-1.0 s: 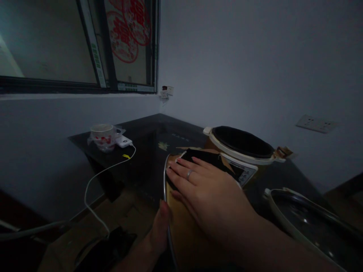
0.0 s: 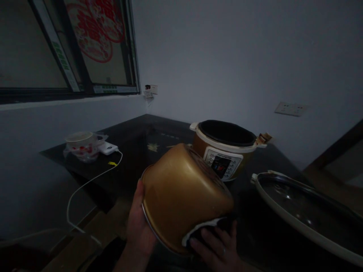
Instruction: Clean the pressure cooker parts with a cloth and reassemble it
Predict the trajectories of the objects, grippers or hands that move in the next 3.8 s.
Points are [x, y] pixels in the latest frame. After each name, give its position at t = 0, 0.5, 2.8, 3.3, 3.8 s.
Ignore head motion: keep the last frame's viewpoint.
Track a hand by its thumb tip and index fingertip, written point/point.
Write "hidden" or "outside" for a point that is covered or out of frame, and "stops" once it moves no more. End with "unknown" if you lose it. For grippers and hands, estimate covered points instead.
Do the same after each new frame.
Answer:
gold inner pot: [186, 196] [178, 202] [187, 213] [188, 203] [189, 195]
black and white cloth: [209, 233] [215, 235] [211, 160] [178, 209] [204, 245]
left hand: [152, 180]/[168, 177] [142, 188]/[156, 184] [153, 181]/[159, 178] unknown
right hand: [201, 249]/[187, 245] [211, 244]/[206, 232] [215, 165]/[207, 150] [160, 246]/[150, 218] outside/[189, 255]

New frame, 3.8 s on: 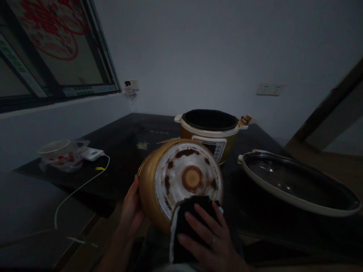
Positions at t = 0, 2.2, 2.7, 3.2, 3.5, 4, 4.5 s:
gold inner pot: [180, 185] hidden hidden [177, 198] [178, 195] [173, 187] hidden
black and white cloth: [193, 227] [183, 150] [163, 216] [194, 151] [204, 145] [192, 168] [175, 221]
right hand: [192, 251]/[178, 238] [181, 164]/[169, 145] [153, 265]/[133, 236] [197, 165]/[188, 145] [205, 148]/[196, 137] [189, 187]/[177, 167] [169, 255]/[157, 226]

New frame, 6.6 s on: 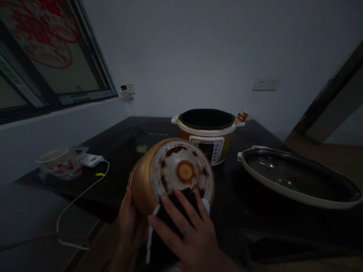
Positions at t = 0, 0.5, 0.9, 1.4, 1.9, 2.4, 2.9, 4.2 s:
gold inner pot: [172, 180] [169, 205] [176, 193] [173, 189] [172, 196] [173, 190] [175, 198] [175, 196]
black and white cloth: [175, 221] [147, 170] [202, 144] [206, 196] [177, 163] [204, 204] [184, 189] [200, 201]
right hand: [158, 256]/[150, 219] [145, 176]/[139, 163] [198, 146]/[191, 136] [201, 216]/[198, 188] [169, 184]/[159, 154] [193, 222]/[192, 191] [173, 208]/[169, 173] [185, 222]/[187, 186]

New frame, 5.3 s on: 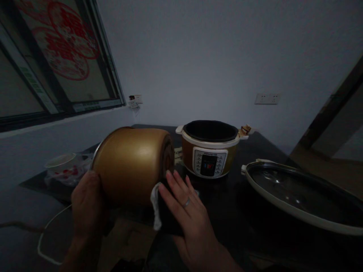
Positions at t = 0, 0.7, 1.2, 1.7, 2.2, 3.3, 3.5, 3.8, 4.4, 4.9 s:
gold inner pot: [134, 166] [153, 169] [148, 174] [150, 173] [150, 171] stops
black and white cloth: [169, 207] [160, 206] [163, 208] [168, 208] [168, 203] [174, 206] [185, 210] [203, 216] [206, 219] [223, 211]
left hand: [99, 171]/[107, 180] [149, 163]/[145, 171] [158, 167]/[154, 171] [171, 171]/[166, 173] [174, 171]/[169, 171] [172, 173]/[169, 169] [173, 171]/[173, 163] [183, 190]/[185, 179] [201, 215]/[200, 209] [218, 206]/[222, 203]
right hand: [168, 221]/[159, 186] [159, 221]/[160, 189] [160, 224]/[163, 194] [165, 219]/[168, 194] [163, 209]/[170, 189] [175, 199]/[171, 190] unknown

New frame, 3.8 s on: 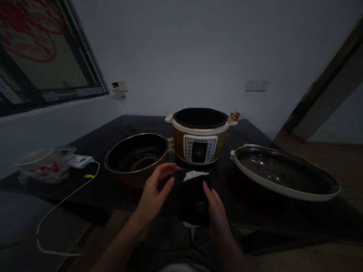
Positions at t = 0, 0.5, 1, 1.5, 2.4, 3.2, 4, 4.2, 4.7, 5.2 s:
black and white cloth: [194, 199] [197, 202] [212, 194] [238, 174] [219, 188] [194, 210] [193, 206] [193, 203] [192, 203] [189, 198]
pressure cooker lid: [284, 173] [284, 173] [284, 173] [282, 170] [274, 190] [246, 200] [244, 198] [243, 197] stops
left hand: [173, 177]/[175, 167] [193, 199]/[192, 194] [208, 190]/[212, 186] [239, 168]/[241, 165] [232, 192]/[225, 182] [210, 214]/[197, 199] [208, 211]/[197, 197] [209, 210]/[196, 196] [208, 209]/[195, 194] [203, 203]/[190, 190]
right hand: [202, 181]/[197, 182] [208, 194]/[205, 181] [335, 211]/[320, 204] [327, 183]/[315, 181] [309, 228]/[304, 210] [277, 240]/[271, 219] [271, 237]/[275, 218] [269, 229]/[274, 214] [275, 226]/[304, 215] [277, 211]/[284, 200]

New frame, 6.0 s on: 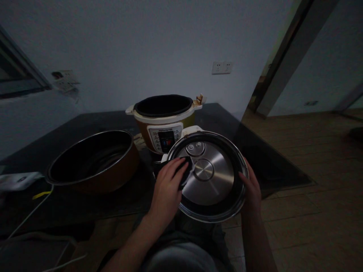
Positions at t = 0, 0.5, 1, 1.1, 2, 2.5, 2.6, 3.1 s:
black and white cloth: [180, 171] [185, 162] [184, 166] [184, 173] [201, 180] [210, 182] [214, 181] [217, 157]
left hand: [179, 181]/[189, 165] [190, 175]/[190, 157] [188, 179]/[191, 163] [189, 185]/[192, 169] [197, 198]/[215, 199] [200, 197]/[216, 209] [207, 198]/[222, 206] [214, 170]/[224, 163]

